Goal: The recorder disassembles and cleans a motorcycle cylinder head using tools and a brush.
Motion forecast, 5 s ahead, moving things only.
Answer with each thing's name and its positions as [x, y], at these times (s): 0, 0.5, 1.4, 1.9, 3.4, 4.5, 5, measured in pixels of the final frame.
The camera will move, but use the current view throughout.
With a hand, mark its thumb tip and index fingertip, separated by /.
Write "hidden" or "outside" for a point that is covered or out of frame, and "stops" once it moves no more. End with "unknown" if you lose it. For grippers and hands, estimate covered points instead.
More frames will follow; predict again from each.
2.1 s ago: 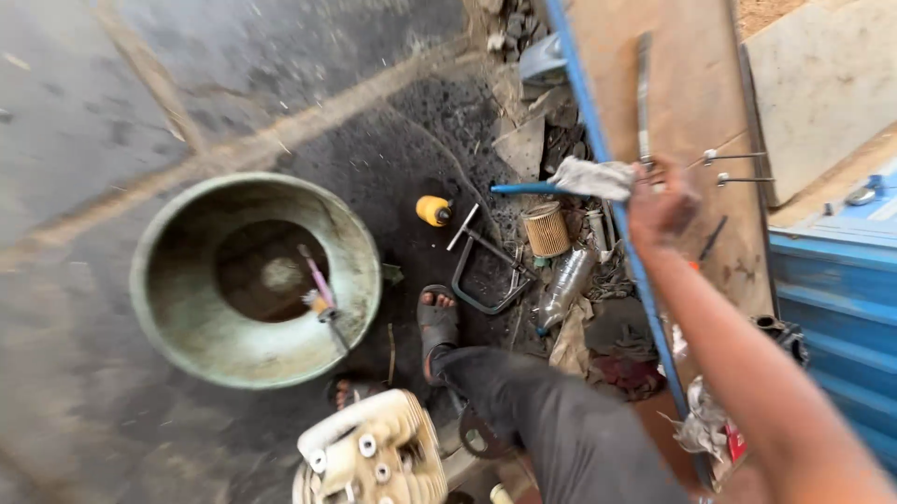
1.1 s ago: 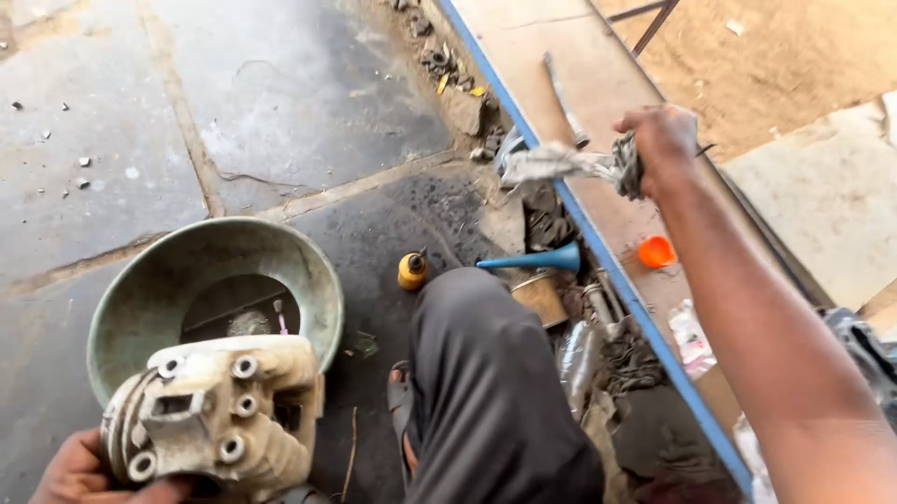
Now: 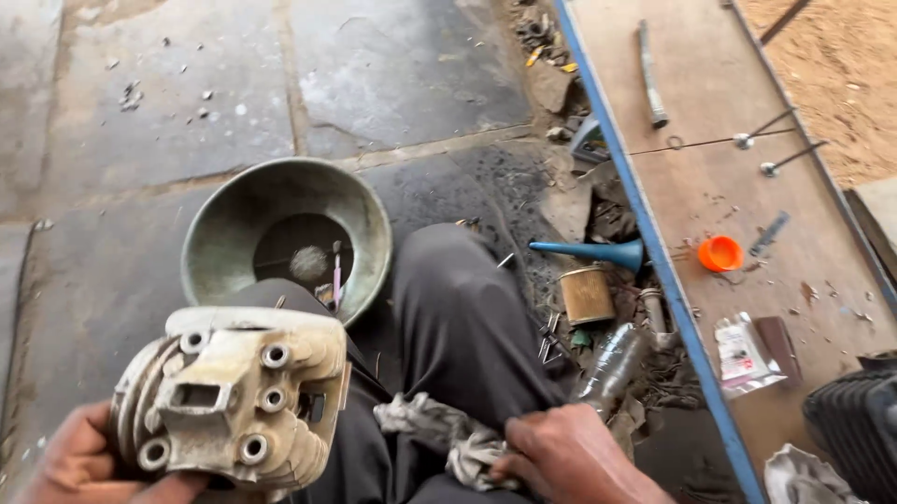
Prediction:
finned metal cylinder head: [278, 320] [343, 352] [334, 358] [322, 361] [322, 361] [336, 341] [368, 343]
long steel bolt: [650, 77] [650, 77] [582, 287] [519, 483] hidden [438, 419] [409, 374]
right hand: [503, 480]/[498, 450] [633, 142]/[653, 140] unknown

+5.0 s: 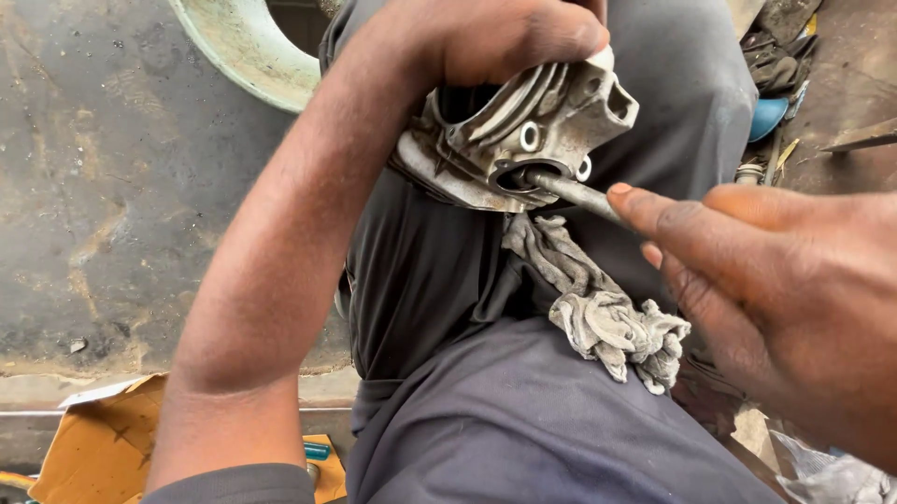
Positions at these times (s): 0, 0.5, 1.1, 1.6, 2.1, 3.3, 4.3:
finned metal cylinder head: [516, 133] [516, 135] [517, 119] [518, 99] [517, 93] [532, 93] [546, 23]
long steel bolt: [591, 200] [564, 184] [554, 171] [567, 170] [567, 177] [628, 281] outside
left hand: [601, 39]/[594, 47] [613, 56]/[581, 68] unknown
right hand: [665, 272]/[627, 197] [653, 250]/[613, 190] [670, 257]/[600, 180] [662, 249]/[606, 173] [648, 254]/[597, 186] [711, 343]/[685, 286] [754, 64]/[760, 24]

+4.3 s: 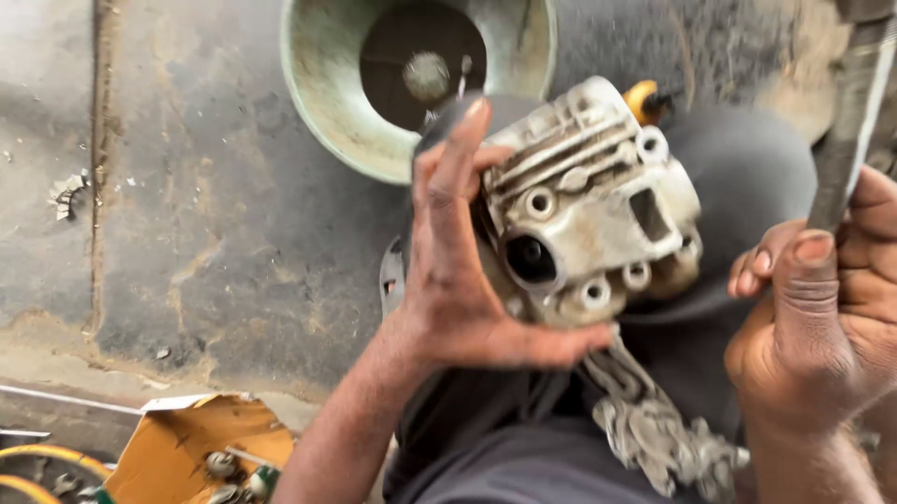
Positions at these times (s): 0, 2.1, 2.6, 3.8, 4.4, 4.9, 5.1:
finned metal cylinder head: [589, 207] [591, 244] [580, 229] [549, 222] [553, 225] [558, 218] [566, 176]
long steel bolt: [848, 133] [718, 41] [765, 44] [702, 108] [696, 102] [690, 97] [702, 126]
left hand: [604, 317]/[476, 148] [582, 373]/[534, 321] [582, 382]/[543, 300] [476, 286]/[460, 303] [468, 299]/[460, 303] [555, 309]/[489, 197] [539, 276]/[433, 84]
right hand: [795, 247]/[807, 202] [726, 121]/[694, 79] [751, 119]/[748, 80] [692, 140]/[697, 129] [675, 145]/[675, 135] [682, 107]/[676, 103] [693, 83]/[675, 113]

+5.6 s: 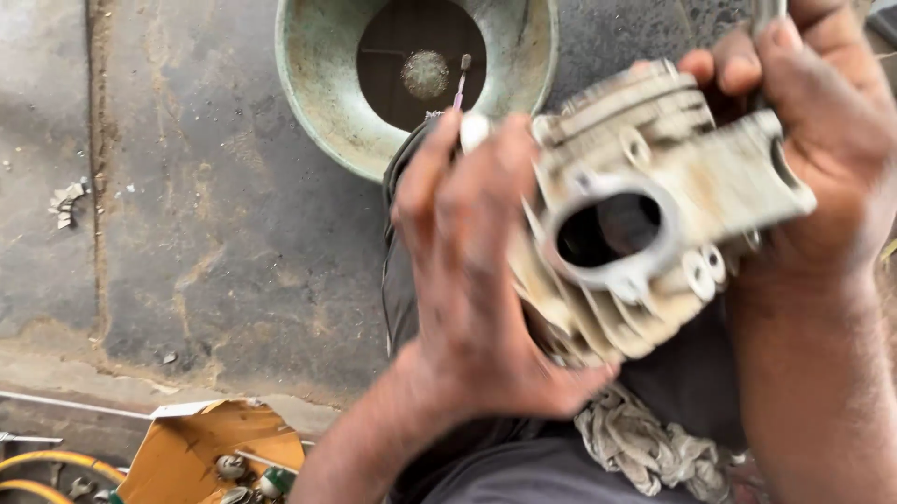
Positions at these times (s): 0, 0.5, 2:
finned metal cylinder head: [638, 217] [668, 269] [535, 355]
long steel bolt: [769, 17] [891, 18] [838, 291]
left hand: [642, 328]/[519, 170] [452, 302]/[382, 239] [592, 283]/[584, 292]
right hand: [793, 49]/[762, 49] [859, 138]/[839, 75] [805, 365]/[778, 328]

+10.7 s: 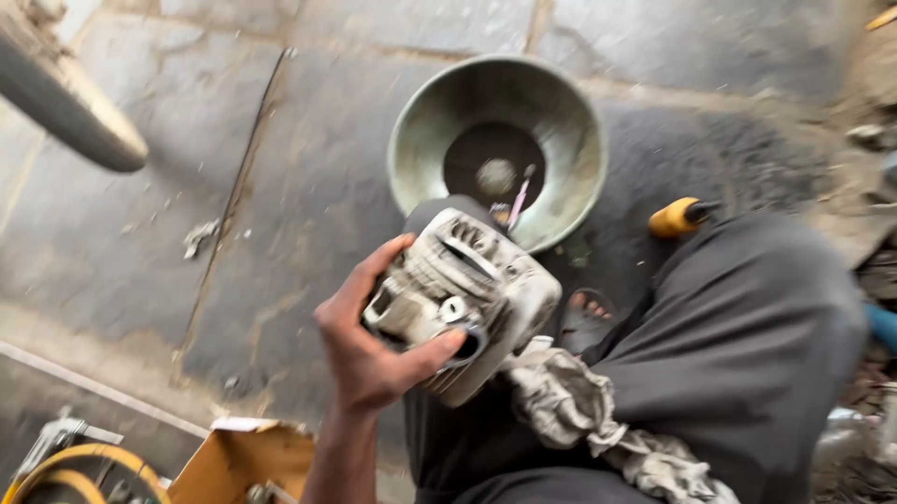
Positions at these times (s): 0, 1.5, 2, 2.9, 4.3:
finned metal cylinder head: [460, 301] [493, 298] [506, 257] [495, 279] [495, 287]
left hand: [446, 326]/[400, 241] [485, 292]/[451, 241] [493, 199]/[477, 198] [500, 280]/[462, 229] [494, 253]/[464, 221]
right hand: [793, 223]/[807, 211] [532, 371]/[538, 336] [519, 334]/[555, 262] [539, 380]/[524, 342] [534, 377]/[530, 335]

